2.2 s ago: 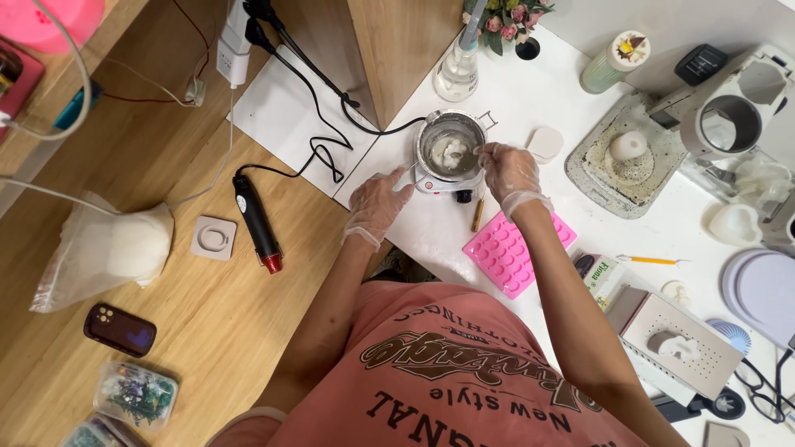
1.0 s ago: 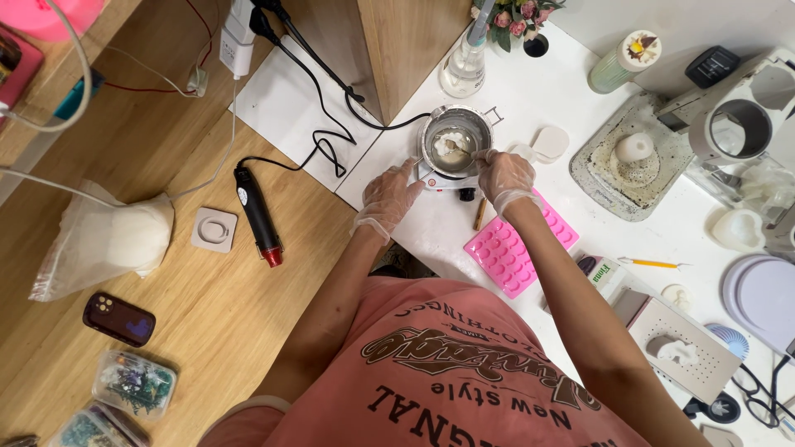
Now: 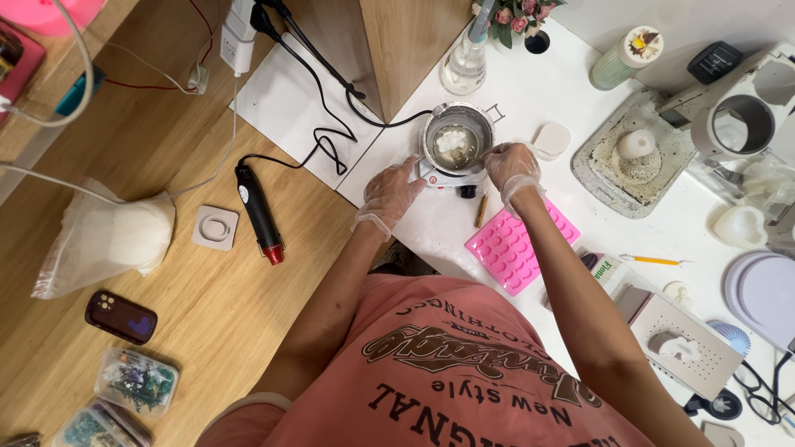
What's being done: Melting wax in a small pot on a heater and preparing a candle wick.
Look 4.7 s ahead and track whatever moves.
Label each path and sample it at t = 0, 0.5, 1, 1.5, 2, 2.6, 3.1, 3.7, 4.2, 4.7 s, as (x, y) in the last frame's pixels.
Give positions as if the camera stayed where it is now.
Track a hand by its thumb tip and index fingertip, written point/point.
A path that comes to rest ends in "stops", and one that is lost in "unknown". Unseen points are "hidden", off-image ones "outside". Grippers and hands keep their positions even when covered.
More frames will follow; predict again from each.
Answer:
small metal stirring spoon: (477, 156) (477, 146) (467, 147) (470, 150) (472, 150) (472, 150) (467, 150) stops
left hand: (424, 183)/(414, 156) (424, 183)/(414, 157) (425, 182)/(416, 158) (424, 183)/(414, 158) (424, 183)/(415, 158) (425, 183)/(415, 158) (425, 184)/(415, 158) (464, 195)/(464, 203) (458, 191)/(465, 195) (426, 185)/(412, 158)

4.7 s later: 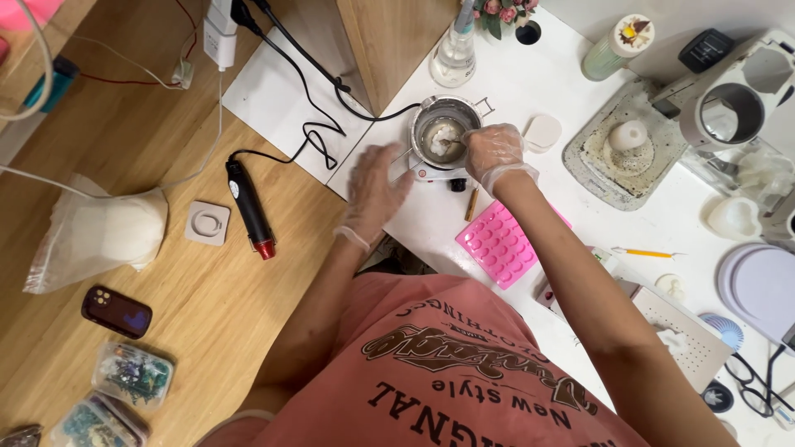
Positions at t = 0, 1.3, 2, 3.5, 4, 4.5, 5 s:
small metal stirring spoon: (456, 140) (456, 140) (458, 147) (470, 147) (462, 148) (474, 149) (486, 140)
right hand: (477, 153)/(473, 153) (473, 150)/(478, 154) (478, 157)/(476, 159) (483, 154)/(482, 152) (476, 151)/(471, 150) (496, 156)/(487, 156) (506, 144)/(504, 145)

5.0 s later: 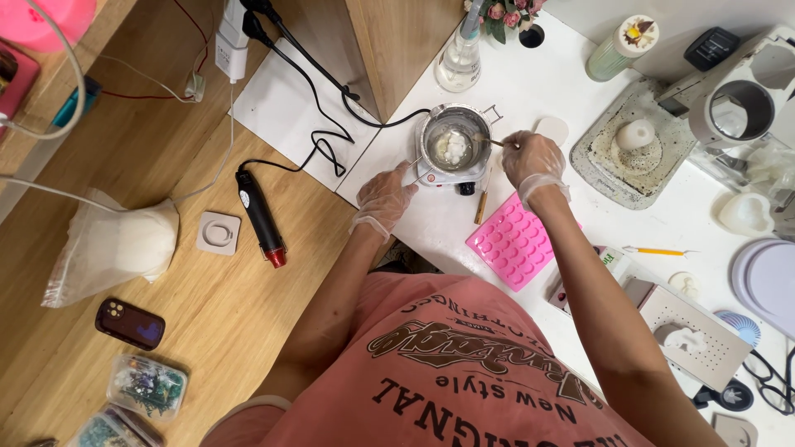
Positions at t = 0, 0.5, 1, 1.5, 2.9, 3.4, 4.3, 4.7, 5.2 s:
small metal stirring spoon: (492, 142) (477, 153) (471, 147) (487, 147) (469, 152) (469, 150) (470, 148) stops
right hand: (513, 145)/(510, 146) (496, 152)/(496, 153) (492, 151)/(486, 150) (502, 148)/(497, 146) (486, 157)/(481, 153) (482, 154)/(481, 155) (487, 153)/(487, 152) (481, 148)/(482, 150) (482, 152)/(480, 150)

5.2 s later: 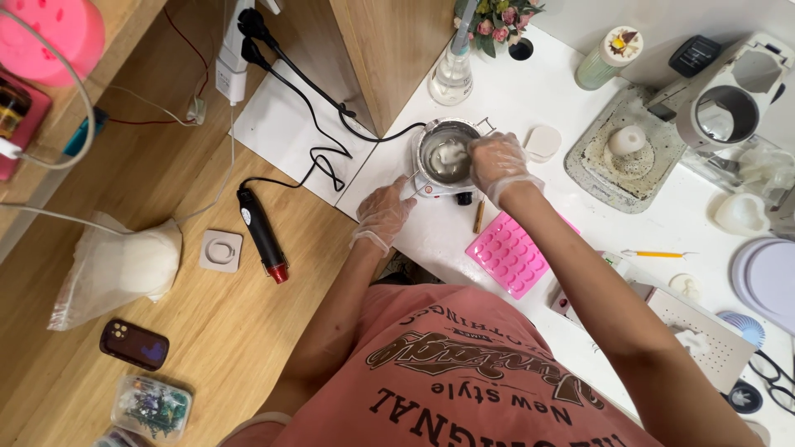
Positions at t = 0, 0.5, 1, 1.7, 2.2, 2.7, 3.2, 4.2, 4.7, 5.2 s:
right hand: (476, 161)/(475, 159) (475, 160)/(474, 158) (479, 162)/(475, 161) (473, 171)/(469, 172) (468, 170)/(468, 167) (471, 169)/(471, 170) (472, 171)/(474, 173) (472, 178)/(470, 177) stops

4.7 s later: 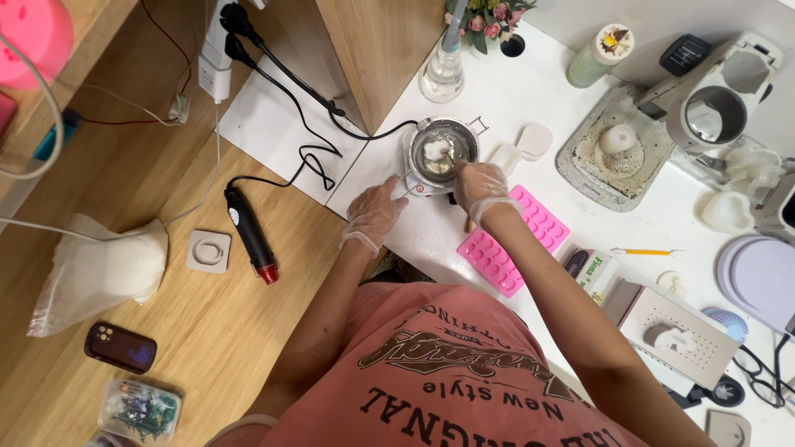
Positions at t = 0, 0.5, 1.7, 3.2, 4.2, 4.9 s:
left hand: (405, 202)/(395, 179) (406, 203)/(395, 182) (415, 199)/(396, 198) (549, 346)/(537, 338) (460, 310)/(459, 307) (451, 314)/(452, 312)
right hand: (460, 175)/(461, 174) (462, 179)/(459, 175) (459, 192)/(454, 184) (472, 176)/(469, 170) (469, 177)/(470, 173) (464, 165)/(467, 164)

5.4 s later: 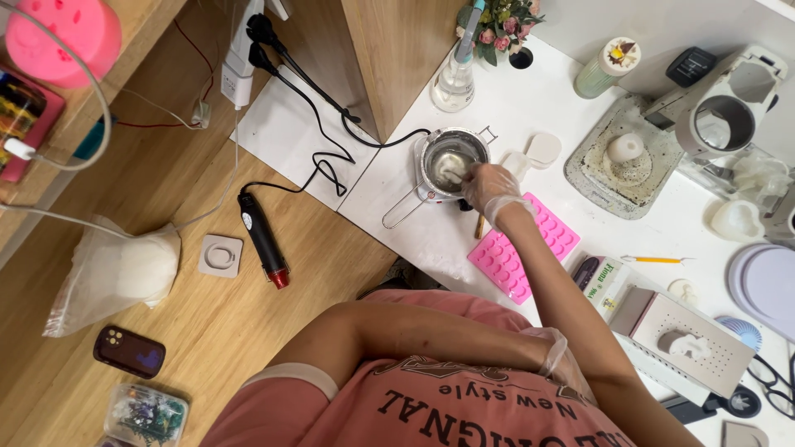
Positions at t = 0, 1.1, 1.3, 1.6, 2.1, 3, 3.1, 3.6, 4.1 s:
small metal stirring spoon: (458, 176) (468, 175) (473, 179) (475, 180) (474, 180) (480, 175) (483, 174) (484, 172) (477, 170)
left hand: (459, 317)/(459, 315) (552, 351)/(550, 345) (484, 261)/(489, 257) (378, 187)/(378, 181) (385, 187)/(385, 179) (394, 149)/(393, 152) (414, 140)/(411, 144) (435, 149)/(431, 147) (399, 154)/(397, 149)
right hand: (469, 180)/(471, 179) (479, 180)/(478, 180) (486, 178)/(484, 178) (487, 181)/(488, 179) (483, 186)/(486, 181) (487, 180)/(491, 179) stops

